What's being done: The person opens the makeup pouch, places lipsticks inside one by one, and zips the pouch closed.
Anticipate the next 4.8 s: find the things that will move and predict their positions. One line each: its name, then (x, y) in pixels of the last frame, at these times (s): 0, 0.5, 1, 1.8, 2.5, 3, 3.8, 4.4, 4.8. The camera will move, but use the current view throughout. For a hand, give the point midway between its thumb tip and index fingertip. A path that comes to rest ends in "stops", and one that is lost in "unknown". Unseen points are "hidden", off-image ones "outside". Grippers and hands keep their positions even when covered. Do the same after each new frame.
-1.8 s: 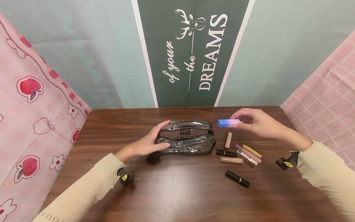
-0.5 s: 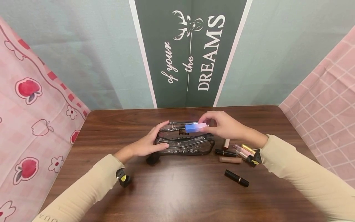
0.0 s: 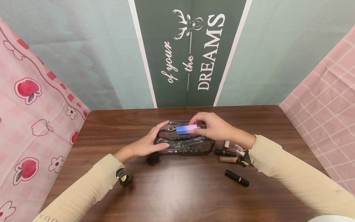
blue and pink gradient lipstick: (187, 129) (183, 130) (179, 131) (179, 131) (188, 149) stops
right hand: (194, 131) (189, 131) (185, 133) (186, 133) (185, 132) (185, 133) (188, 132) (201, 133) (211, 133)

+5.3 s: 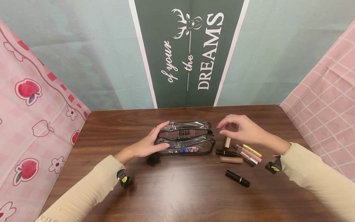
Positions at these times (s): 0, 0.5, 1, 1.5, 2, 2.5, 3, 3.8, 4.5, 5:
slim gold lipstick: (252, 150) (252, 150) (252, 150) (252, 150) (251, 150) (250, 149) (251, 149) (251, 144) (249, 135) (245, 128)
right hand: (224, 132) (239, 139) (248, 146) (258, 152) (258, 151) (256, 151) (256, 153) (257, 146) (257, 138) (253, 130)

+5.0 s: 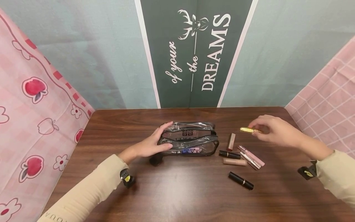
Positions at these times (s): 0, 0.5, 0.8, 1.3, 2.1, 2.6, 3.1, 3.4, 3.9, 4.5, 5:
slim gold lipstick: (250, 131) (239, 128) (232, 127) (220, 128) (198, 131) (189, 133) (189, 134) (188, 134) hidden hidden hidden
right hand: (257, 133) (245, 130) (238, 129) (225, 130) (203, 133) (194, 135) (193, 136) (193, 136) (193, 135) (194, 132) (204, 129)

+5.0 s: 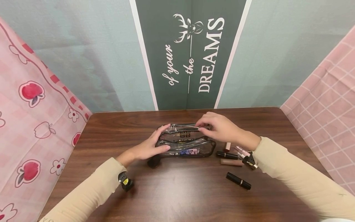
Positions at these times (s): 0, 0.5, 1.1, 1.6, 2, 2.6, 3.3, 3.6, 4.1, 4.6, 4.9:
pink lip gloss tube: (246, 154) (246, 154) (246, 154) (246, 154) (246, 154) (246, 154) (248, 155) (248, 155) (247, 150) (245, 142) (244, 137)
right hand: (201, 129) (212, 128) (223, 127) (231, 132) (242, 143) (263, 161) (263, 163) (263, 162) (262, 158) (262, 149) (260, 144)

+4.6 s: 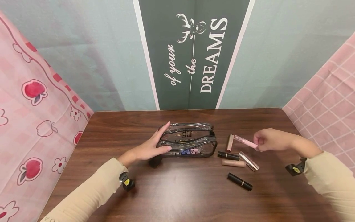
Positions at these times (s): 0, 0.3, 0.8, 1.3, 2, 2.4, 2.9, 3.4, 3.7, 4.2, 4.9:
pink lip gloss tube: (247, 143) (246, 138) (241, 131) (235, 126) (220, 125) (207, 127) (195, 130) (190, 133) (189, 133) (193, 148) (193, 148)
right hand: (264, 150) (262, 145) (257, 137) (251, 131) (234, 128) (221, 129) (209, 131) (204, 135) (203, 135) stops

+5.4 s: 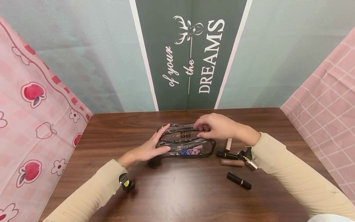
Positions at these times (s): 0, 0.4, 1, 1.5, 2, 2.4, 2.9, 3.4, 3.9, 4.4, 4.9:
silver lipstick with clear cap: (248, 162) (248, 162) (248, 162) (248, 162) (248, 162) (248, 162) (247, 162) (246, 161) (245, 152) (245, 140) (247, 130)
right hand: (200, 133) (202, 132) (220, 129) (237, 137) (251, 155) (257, 167) (257, 169) (258, 168) (257, 158) (256, 145) (259, 133)

